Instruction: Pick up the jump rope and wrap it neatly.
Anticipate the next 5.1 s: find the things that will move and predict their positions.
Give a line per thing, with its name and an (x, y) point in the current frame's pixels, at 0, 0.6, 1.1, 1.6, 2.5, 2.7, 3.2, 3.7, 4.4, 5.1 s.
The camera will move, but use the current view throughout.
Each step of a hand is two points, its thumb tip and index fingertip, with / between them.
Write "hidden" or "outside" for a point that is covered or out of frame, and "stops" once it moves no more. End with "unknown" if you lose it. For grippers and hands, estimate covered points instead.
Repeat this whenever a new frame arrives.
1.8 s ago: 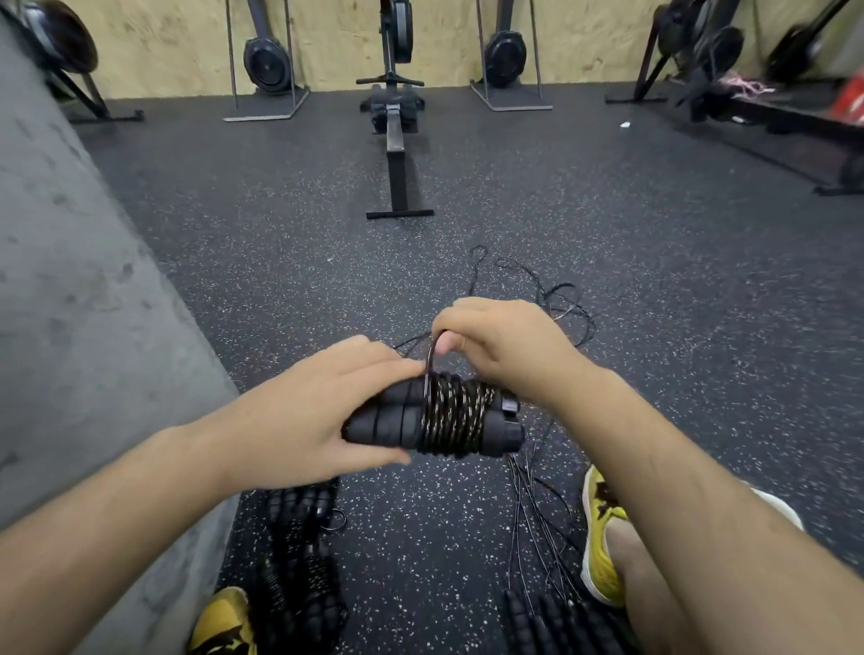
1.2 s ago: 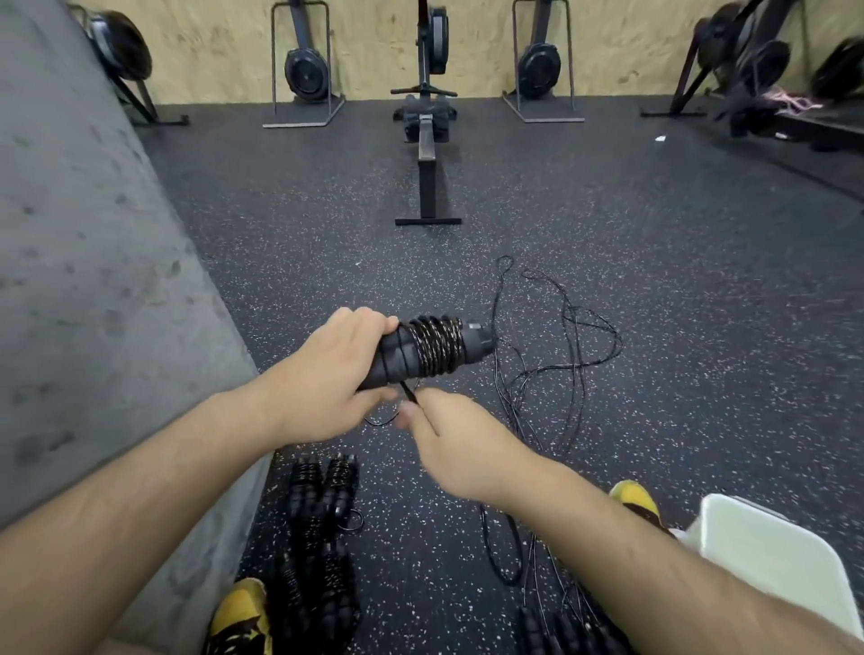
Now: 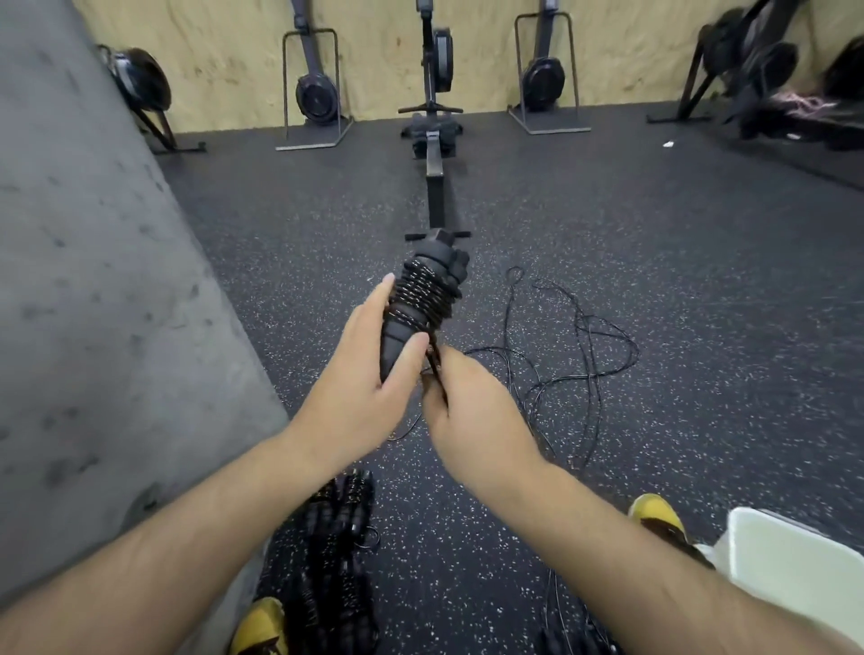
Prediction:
black jump rope with foam handles: (421, 304) (416, 310) (418, 302) (418, 302) (418, 317) (417, 316) (427, 315) (416, 307) (424, 317) (440, 317)
left hand: (419, 339)/(391, 272) (417, 341)/(414, 272) (418, 325)/(417, 267) (412, 355)/(420, 264) (412, 363)/(419, 278) (408, 363)/(420, 278) (416, 359)/(426, 274) (418, 362)/(441, 298) (427, 369)/(445, 307) (434, 381)/(462, 317)
right hand: (427, 373)/(422, 365) (431, 350)/(435, 297) (479, 341)/(457, 285) (478, 347)/(451, 314) (435, 364)/(433, 327) (437, 358)/(433, 327) (449, 341)/(442, 342) (446, 344)/(427, 335) (445, 354)/(432, 345) (434, 357)/(430, 379)

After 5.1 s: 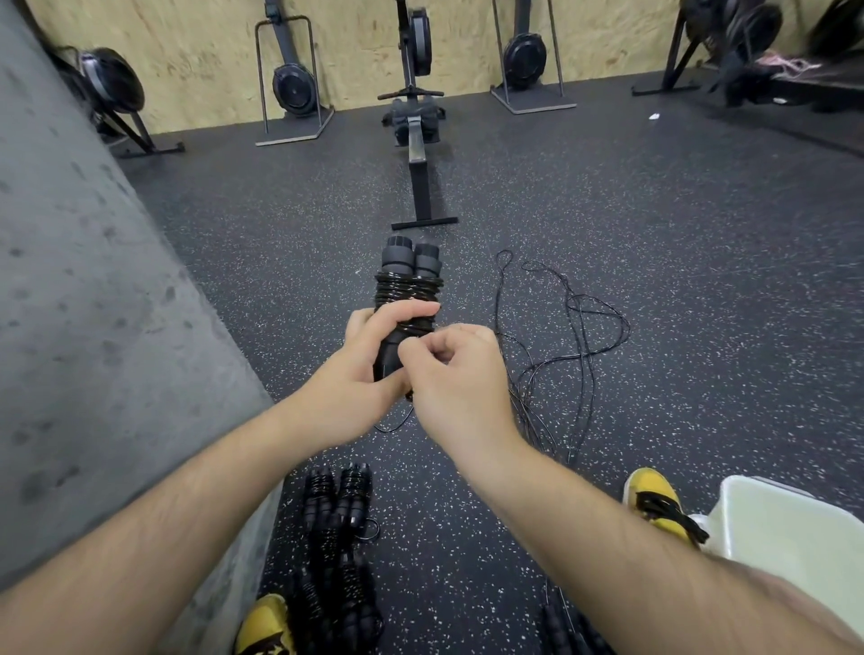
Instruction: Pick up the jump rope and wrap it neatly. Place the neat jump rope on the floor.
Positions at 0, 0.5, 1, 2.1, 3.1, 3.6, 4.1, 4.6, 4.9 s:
black jump rope with foam handles: (406, 304) (401, 307) (389, 318) (327, 420) (340, 568) (335, 559) stops
black jump rope with foam handles: hidden hidden hidden hidden hidden hidden (551, 607) (493, 612) (455, 607)
left hand: (410, 370)/(433, 303) (404, 380)/(434, 311) (401, 387)/(413, 315) (336, 468)/(338, 419) (338, 550)/(341, 541) (480, 552)/(483, 551) (545, 612)/(549, 600) (489, 558)/(488, 564) (442, 553)/(447, 560)
right hand: (407, 346)/(403, 368) (398, 374)/(415, 389) (381, 369)/(397, 375) (338, 460)/(348, 414) (347, 543)/(344, 540) (485, 550)/(481, 555) (552, 623)/(559, 607) (489, 602)/(484, 580) (460, 595)/(452, 600)

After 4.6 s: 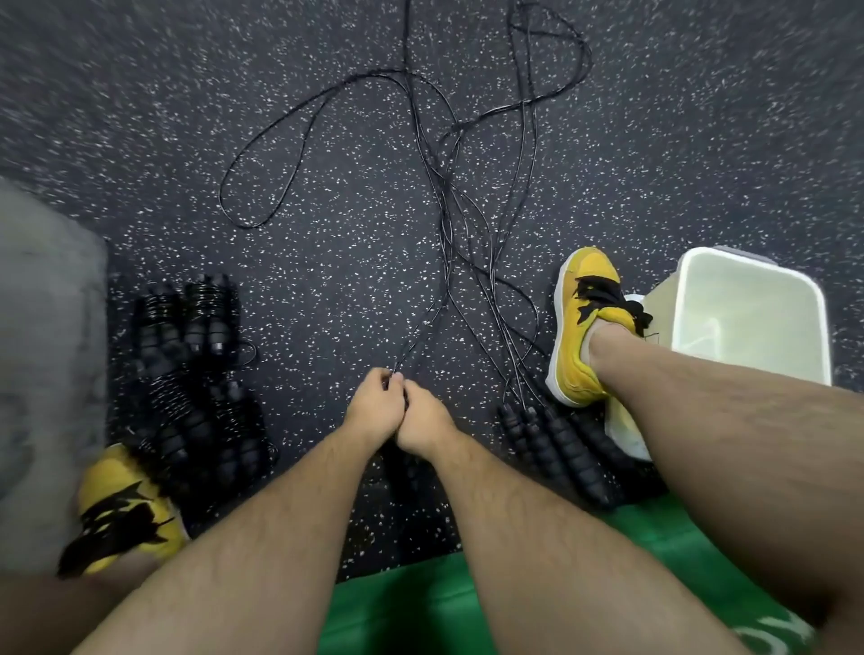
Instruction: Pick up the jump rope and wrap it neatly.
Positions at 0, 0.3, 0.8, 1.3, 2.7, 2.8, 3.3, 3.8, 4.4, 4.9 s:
black jump rope with foam handles: (401, 425) (354, 430) (384, 417) (413, 420) (419, 408) (418, 407) (415, 362) (355, 337) (311, 531) (153, 301)
left hand: (396, 372)/(396, 377) (335, 375)/(344, 381) (372, 405)/(389, 405) (422, 391)/(424, 411) (401, 278)/(412, 291) (394, 274)/(416, 290) (413, 310)/(420, 317) (359, 248)/(372, 267) (148, 86)/(230, 130) (87, 79)/(153, 81)
right hand: (395, 418)/(390, 395) (358, 419)/(347, 427) (444, 391)/(446, 359) (428, 372)/(430, 388) (416, 337)/(418, 351) (410, 324)/(429, 343) (417, 264)/(424, 296) (365, 179)/(367, 224) (219, 365)/(217, 367) outside

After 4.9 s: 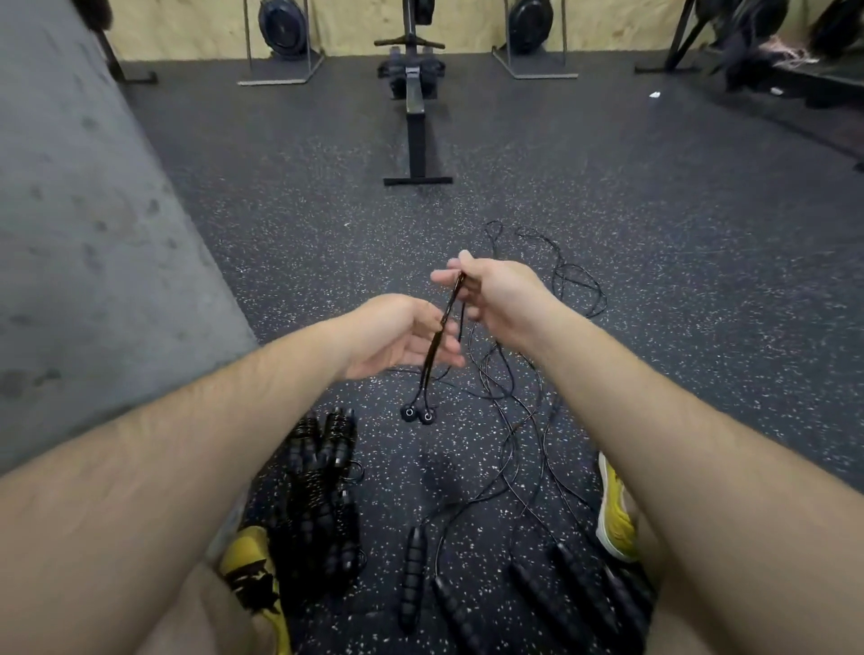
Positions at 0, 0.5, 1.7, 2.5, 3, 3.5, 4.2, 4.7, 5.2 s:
black jump rope with foam handles: (421, 398) (453, 475) (445, 430) (441, 378) (448, 334) (457, 333) (423, 288) (433, 283) (440, 242)
left hand: (437, 328)/(457, 330) (438, 236)/(452, 243) (435, 293)/(453, 287) (436, 302)/(444, 305) (432, 256)/(434, 275) (391, 263)/(405, 218) (392, 321)/(385, 282) (446, 321)/(424, 248) (449, 277)/(428, 201)
right hand: (459, 258)/(444, 270) (436, 290)/(425, 299) (444, 272)/(450, 291) (443, 266)/(442, 281) (418, 332)/(430, 300) (423, 324)/(441, 319) (442, 323)/(446, 253) (445, 309)/(462, 267) (382, 312)/(389, 277)

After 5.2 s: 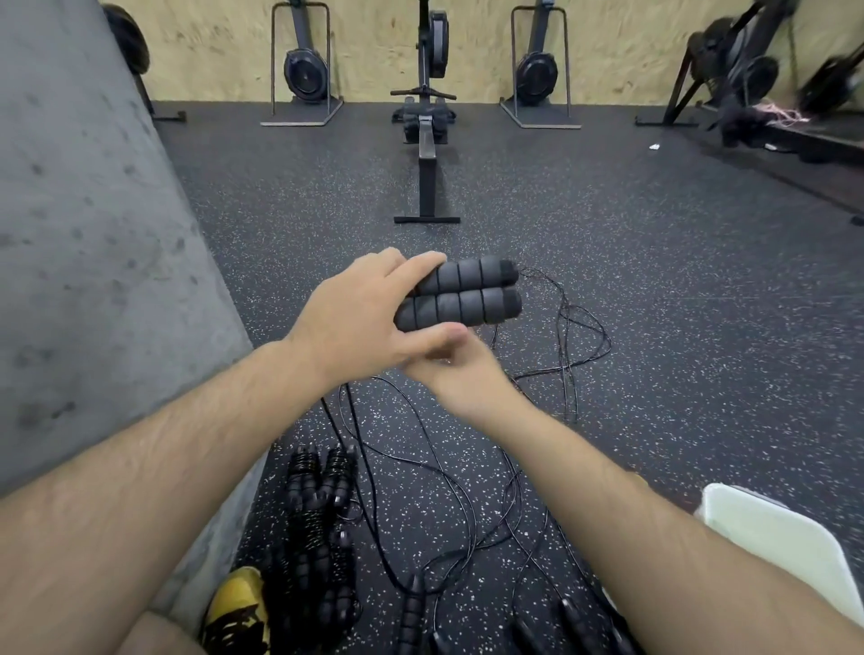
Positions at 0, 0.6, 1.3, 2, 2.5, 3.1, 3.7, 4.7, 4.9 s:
black jump rope with foam handles: (452, 294) (374, 316) (400, 326) (394, 348) (429, 340) (381, 308) (400, 383) (342, 319) (327, 322)
left hand: (460, 330)/(442, 256) (371, 344)/(374, 271) (397, 359)/(373, 296) (397, 379)/(372, 332) (429, 373)/(413, 311) (382, 341)/(355, 300) (397, 408)/(389, 352) (351, 343)/(316, 310) (337, 358)/(304, 318)
right hand: (393, 358)/(401, 324) (379, 349)/(371, 351) (423, 331)/(447, 329) (458, 318)/(480, 336) (471, 299)/(465, 327) (415, 352)/(440, 379) (425, 325)/(427, 338) (363, 361)/(357, 390) (363, 363)/(369, 394)

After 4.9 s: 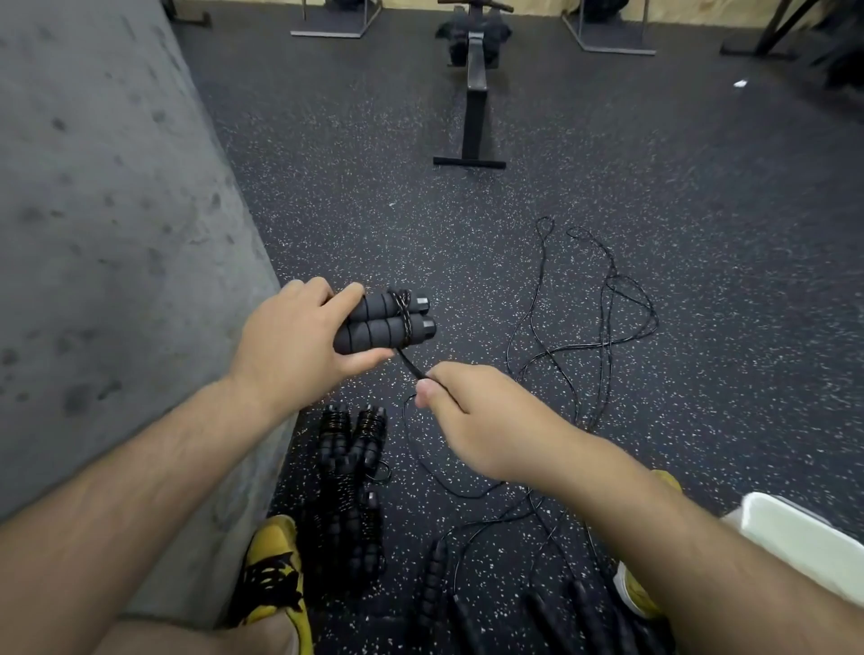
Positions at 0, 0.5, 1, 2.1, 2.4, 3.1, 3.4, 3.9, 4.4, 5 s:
black jump rope with foam handles: (382, 321) (435, 391) (479, 394) (415, 354) (445, 402) (447, 354) (416, 337) (423, 372) (491, 415) (432, 349)
left hand: (390, 359)/(354, 307) (436, 425)/(420, 356) (468, 439)/(470, 367) (403, 390)/(390, 333) (433, 434)/(432, 368) (443, 399)/(429, 312) (409, 371)/(394, 295) (420, 403)/(408, 339) (477, 464)/(485, 371) (422, 389)/(414, 321)
right hand: (423, 379)/(425, 409) (476, 355)/(470, 359) (494, 377)/(483, 375) (461, 368)/(480, 390) (479, 358)/(481, 368) (445, 392)/(431, 416) (418, 392)/(410, 420) (451, 391)/(472, 395) (495, 335)/(505, 348) (419, 393)/(409, 422)

